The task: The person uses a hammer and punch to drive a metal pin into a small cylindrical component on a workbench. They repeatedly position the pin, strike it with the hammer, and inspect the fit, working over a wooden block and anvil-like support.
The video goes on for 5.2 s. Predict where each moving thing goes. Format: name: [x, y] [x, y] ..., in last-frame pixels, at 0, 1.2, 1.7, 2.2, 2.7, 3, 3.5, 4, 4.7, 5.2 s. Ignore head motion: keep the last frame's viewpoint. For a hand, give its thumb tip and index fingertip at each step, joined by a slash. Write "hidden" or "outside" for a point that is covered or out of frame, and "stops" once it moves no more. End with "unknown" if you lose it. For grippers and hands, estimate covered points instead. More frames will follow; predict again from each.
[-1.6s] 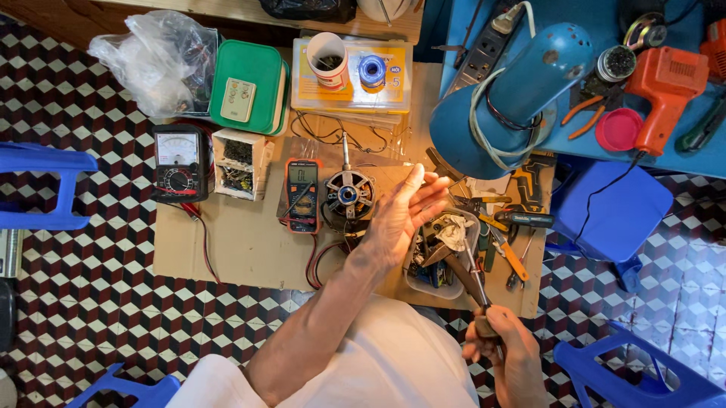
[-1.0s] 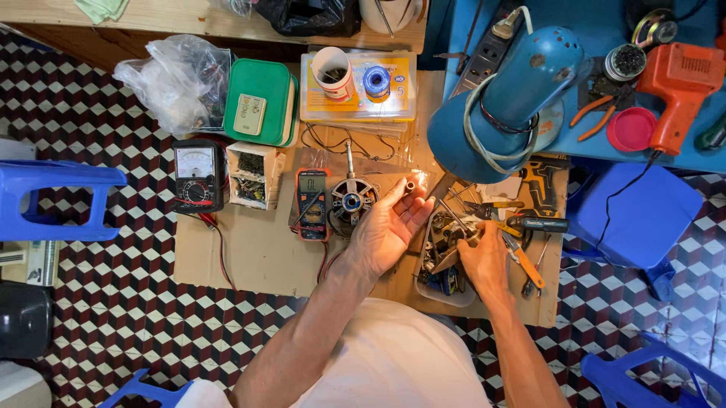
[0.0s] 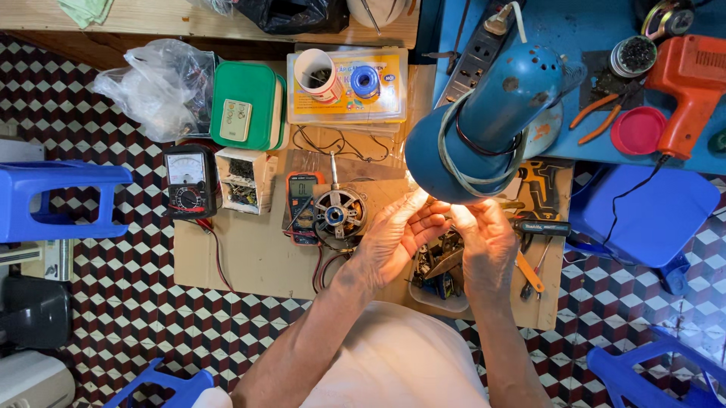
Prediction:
left hand: [417, 193]/[431, 196] [416, 195]/[431, 189] [412, 193]/[434, 191] [408, 197]/[428, 192] [406, 197]/[431, 199] [407, 198]/[432, 201] [410, 202]/[434, 202] [409, 206]/[424, 209] [325, 278]/[334, 269] [289, 261]/[298, 252]
right hand: [457, 208]/[458, 196] [431, 209]/[437, 196] [426, 207]/[433, 200] [419, 213]/[430, 195] [418, 211]/[428, 201] [418, 211]/[427, 200] [419, 212]/[429, 198] [438, 224]/[448, 208] [431, 230]/[439, 217] [317, 220]/[375, 172]

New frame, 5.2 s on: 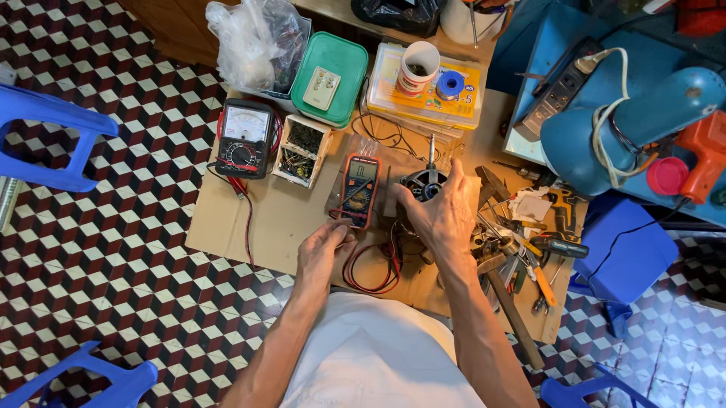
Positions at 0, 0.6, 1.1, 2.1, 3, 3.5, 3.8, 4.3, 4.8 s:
electric fan motor with wires: [424, 190] [444, 192] [385, 251] [341, 238] outside outside [705, 376] [506, 295] [379, 172]
left hand: [342, 229]/[348, 224] [348, 237]/[358, 234] [272, 273]/[275, 265] [301, 257]/[307, 251] [511, 363]/[503, 323] [564, 395]/[566, 378] [538, 326]/[537, 307] [417, 260]/[415, 255] [320, 186]/[301, 173]
right hand: [396, 192]/[462, 162] [422, 187]/[468, 171] [377, 256]/[398, 231] [327, 241]/[360, 223] outside outside outside [501, 299]/[517, 272] [367, 168]/[391, 144]

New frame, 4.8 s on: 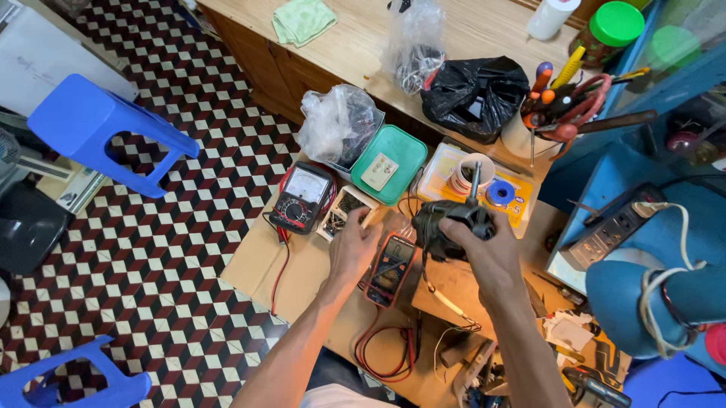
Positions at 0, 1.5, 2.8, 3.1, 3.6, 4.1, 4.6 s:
small metal cylindrical sleeve: hidden hidden hidden [459, 306] [446, 255] [428, 241] [421, 240]
large hammer with thick wooden handle: [476, 363] [476, 363] [476, 363] [533, 305] [536, 304] [588, 317] [535, 320]
electric fan motor with wires: [454, 230] [412, 117] stops
small flat beige box: [379, 171] [302, 266] [299, 244] stops
left hand: [379, 227]/[363, 211] [307, 279]/[288, 259] [460, 317]/[459, 312] [467, 313]/[465, 304] [448, 264]/[449, 253] [435, 246]/[433, 236] [428, 244]/[425, 237]
right hand: [448, 224]/[466, 209] [432, 184]/[462, 160] [491, 330]/[492, 327] [454, 317]/[455, 335] [488, 310]/[487, 317] [555, 355]/[536, 347] [513, 399]/[516, 375]

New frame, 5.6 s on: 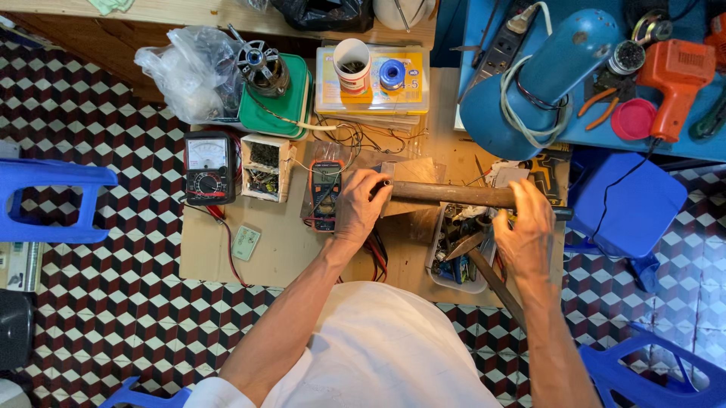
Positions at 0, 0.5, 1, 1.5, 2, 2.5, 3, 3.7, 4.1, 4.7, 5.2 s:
small metal cylindrical sleeve: [381, 185] [382, 179] [378, 169] [382, 167] [381, 170] [385, 170] [385, 168] [381, 165] [423, 160] [462, 162] [462, 157]
small hammer with dark handle: [491, 278] [495, 275] [494, 275] [419, 196] [402, 186] [399, 187] [418, 212] [420, 260] [491, 272] [524, 259] hidden
left hand: [390, 186]/[386, 176] [390, 183]/[386, 171] [387, 171]/[383, 162] [388, 172]/[384, 162] [388, 174]/[385, 161] [387, 176]/[387, 165] [388, 175]/[387, 163] [385, 169]/[386, 159] [429, 167]/[426, 160] [463, 168]/[457, 162] [463, 164]/[459, 151]
right hand: [505, 213]/[516, 185] [486, 277]/[494, 266] [483, 279]/[489, 279] [415, 212]/[425, 183] [401, 201]/[412, 174] [399, 203]/[412, 176] [416, 227]/[427, 203] [416, 265]/[429, 256] [480, 272]/[493, 266] [478, 167]/[474, 158] [472, 162]/[473, 153]

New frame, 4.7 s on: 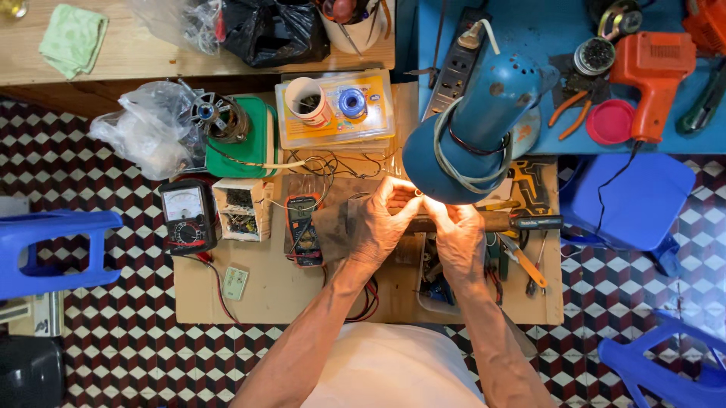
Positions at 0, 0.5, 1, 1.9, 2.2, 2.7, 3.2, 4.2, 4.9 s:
left hand: [419, 198]/[412, 192] [417, 194]/[411, 182] [418, 196]/[415, 184] [416, 197]/[413, 184] [415, 197]/[412, 184] [414, 197]/[413, 184] [419, 196]/[416, 184] [420, 198]/[416, 183] [421, 194]/[414, 177]

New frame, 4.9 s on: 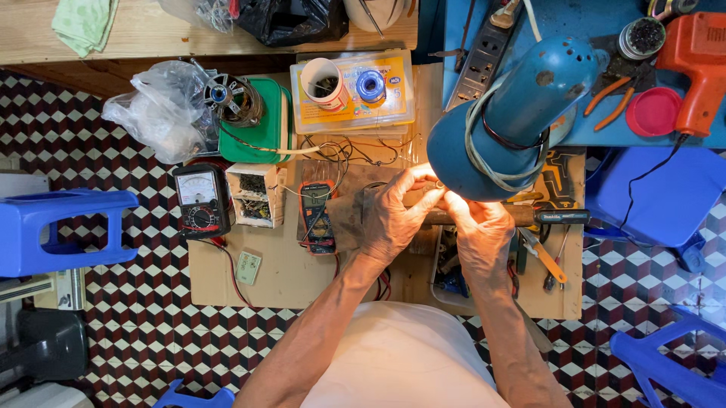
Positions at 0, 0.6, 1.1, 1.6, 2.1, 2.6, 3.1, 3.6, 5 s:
small metal cylindrical sleeve: [439, 185] [436, 185] [433, 185] [387, 195] [363, 204] [367, 204] [371, 196] [369, 199] [361, 196]
small hammer with dark handle: [503, 292] [503, 292] [503, 292] [503, 292] [483, 288] [445, 320] [306, 257] [287, 250] [262, 253]
left hand: [443, 192]/[435, 173] [437, 193]/[432, 179] [435, 193]/[428, 181] [393, 200]/[384, 189] [370, 210]/[362, 200] [372, 208]/[366, 195] [372, 203]/[371, 190] stops
right hand: [450, 197]/[450, 181] [444, 196]/[443, 181] [444, 196]/[440, 184] [484, 233]/[483, 221] [479, 277]/[492, 260] [462, 298]/[466, 290] [386, 235]/[396, 209] [373, 231]/[384, 204] [365, 233]/[370, 204]

